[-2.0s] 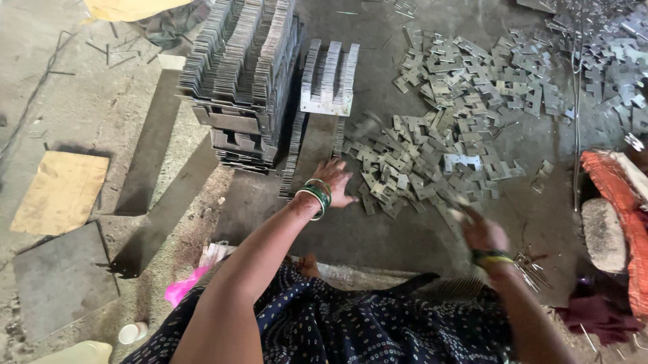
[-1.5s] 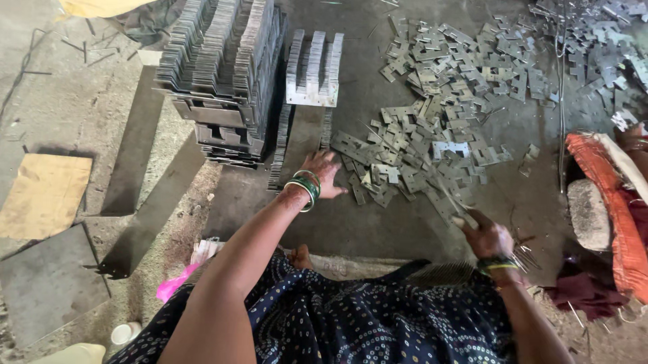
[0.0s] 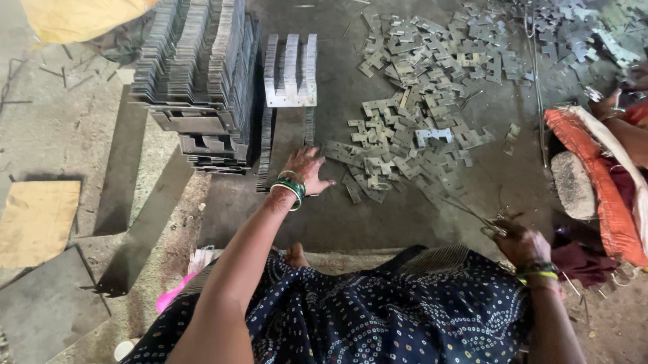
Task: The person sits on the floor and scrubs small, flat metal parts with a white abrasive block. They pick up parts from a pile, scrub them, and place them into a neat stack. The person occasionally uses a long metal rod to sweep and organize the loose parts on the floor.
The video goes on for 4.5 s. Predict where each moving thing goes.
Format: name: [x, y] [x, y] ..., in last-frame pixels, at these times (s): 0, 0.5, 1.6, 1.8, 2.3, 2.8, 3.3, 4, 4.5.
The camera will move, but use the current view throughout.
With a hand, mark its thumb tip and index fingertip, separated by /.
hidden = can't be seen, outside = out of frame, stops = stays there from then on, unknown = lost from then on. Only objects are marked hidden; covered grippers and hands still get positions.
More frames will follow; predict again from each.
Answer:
long bent metal rod: [476, 217] [503, 187] stops
bunch of E-shaped metal plates: hidden hidden hidden hidden [364, 189] [406, 208] [372, 207] [353, 208] [350, 205]
left hand: [332, 184]/[321, 160] [349, 196]/[348, 172] [344, 166]/[342, 162] [338, 176]/[336, 163] [370, 190]/[365, 182] [389, 199]/[401, 195] [363, 185]/[370, 185] [363, 196]/[360, 191] [357, 192]/[351, 194]
right hand: [487, 234]/[496, 223] [511, 227]/[530, 212] [419, 207]/[421, 200] [416, 215]/[419, 211] [434, 204]/[438, 200] [416, 208]/[409, 203] [407, 206]/[402, 196] [397, 176]/[396, 155] [404, 195]/[412, 180]

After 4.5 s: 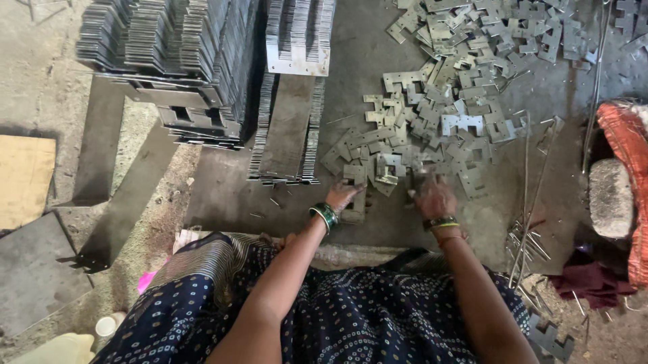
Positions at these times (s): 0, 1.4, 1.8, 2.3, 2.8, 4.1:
left hand: [363, 184]/[356, 181] [350, 184]/[359, 171] [351, 184]/[359, 172] [349, 183]/[351, 177] [352, 186]/[358, 171] [355, 187]/[362, 176]
right hand: [415, 194]/[427, 179] [410, 192]/[414, 176] [404, 184]/[411, 173] [436, 192]/[435, 183] [426, 211]/[425, 200] [418, 217]/[415, 205]

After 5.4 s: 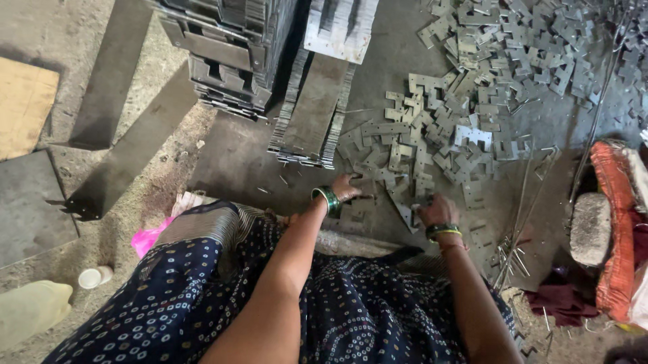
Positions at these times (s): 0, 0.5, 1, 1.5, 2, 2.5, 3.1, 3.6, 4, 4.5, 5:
shiny E-shaped metal plate: [400, 157] [400, 157] [400, 157] [400, 157] [408, 164] [416, 169] hidden hidden hidden hidden hidden
left hand: [366, 191]/[358, 171] [364, 174]/[362, 176] [368, 179]/[356, 172] [367, 175]/[370, 169] [362, 169]/[366, 170] [363, 170]/[365, 169] [363, 173]/[372, 170] [369, 177]/[353, 173] [367, 175]/[373, 175] [368, 180]/[356, 171] [369, 179]/[366, 175]
right hand: [416, 206]/[431, 203] [413, 197]/[413, 190] [409, 204]/[412, 197] [391, 181]/[397, 159] [405, 187]/[418, 182] [430, 183]/[431, 174] [415, 202]/[420, 192] [393, 201]/[408, 191] [386, 194]/[403, 188] [395, 180]/[401, 161] [397, 188]/[407, 179]

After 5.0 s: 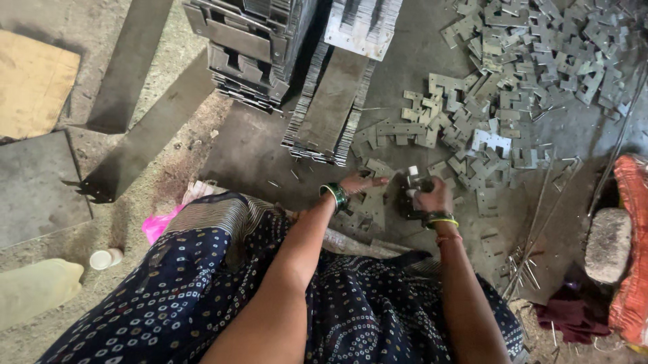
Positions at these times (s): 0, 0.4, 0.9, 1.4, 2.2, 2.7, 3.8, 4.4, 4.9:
bunch of E-shaped metal plates: [369, 207] [368, 205] [367, 203] [366, 204] [365, 201] [369, 199] [401, 206] [407, 205] [396, 208]
grey E-shaped metal plate: [443, 174] [439, 173] [431, 179] [407, 195] hidden hidden hidden hidden hidden
left hand: [383, 181]/[379, 176] [377, 173]/[375, 172] [375, 171]/[382, 168] [379, 176]/[371, 176] [376, 177]/[372, 174] [379, 168]/[374, 165] [408, 197]/[415, 188] [389, 206]/[395, 195] [396, 202]/[385, 186]
right hand: [411, 192]/[421, 183] [419, 180]/[430, 170] [425, 193]/[441, 187] [417, 183]/[419, 178] [420, 224]/[417, 213] [381, 229]/[396, 220] [405, 230]/[399, 224] [415, 221]/[432, 215] [403, 218]/[407, 204]

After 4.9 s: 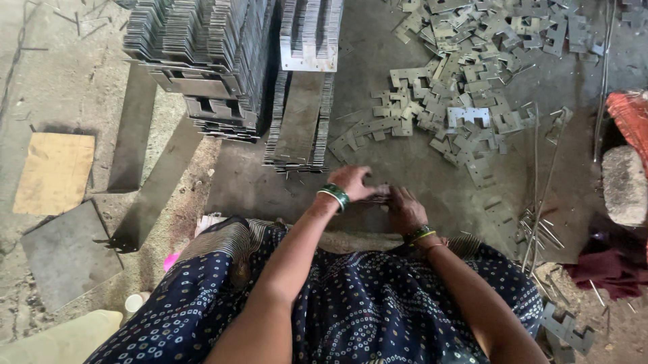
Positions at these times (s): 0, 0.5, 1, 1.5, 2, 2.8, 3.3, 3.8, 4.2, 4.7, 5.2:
bunch of E-shaped metal plates: [377, 196] [382, 196] [384, 194] [381, 193] [385, 193] [402, 168] [307, 68] [307, 61] stops
left hand: [378, 191]/[366, 180] [358, 161]/[373, 165] [358, 162]/[367, 161] [363, 160]/[370, 158] [376, 197]/[384, 178] [391, 177]/[392, 153] [315, 88]/[316, 58] [355, 100]/[359, 84] [358, 233]/[374, 226] [281, 197]/[257, 173] [284, 173]/[269, 151]
right hand: [388, 205]/[388, 191] [395, 203]/[398, 188] [390, 206]/[411, 176] [389, 205]/[401, 172] [394, 204]/[401, 171] [443, 197]/[449, 188] [435, 196]/[445, 191] [432, 194]/[440, 186] [437, 192]/[442, 184] [383, 200]/[387, 185] [323, 194]/[333, 161]

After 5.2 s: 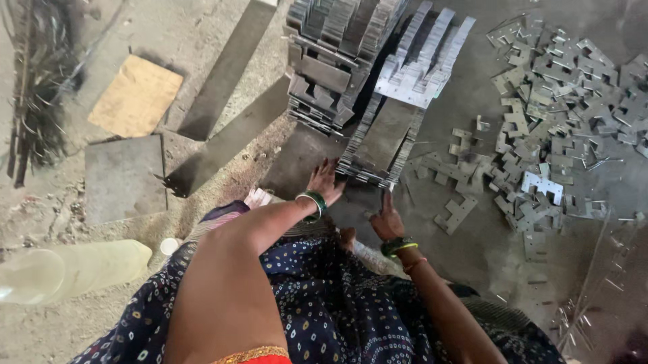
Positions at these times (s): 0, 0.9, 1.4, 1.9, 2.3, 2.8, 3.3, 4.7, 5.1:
long bent metal rod: [597, 273] [597, 273] [597, 273] [642, 282] [634, 275] [638, 269] outside outside [617, 255]
left hand: [344, 183]/[335, 158] [337, 177]/[332, 163] [346, 221]/[339, 211] [413, 241]/[426, 216] [426, 218]/[422, 179] [437, 247]/[438, 210] [421, 248]/[431, 210] stops
right hand: [375, 214]/[392, 186] [371, 224]/[383, 194] [508, 265]/[514, 250] [579, 293]/[593, 291] [583, 295]/[620, 310] [584, 295]/[593, 301] [595, 295]/[625, 299] [583, 285]/[610, 288] [555, 264]/[576, 248]

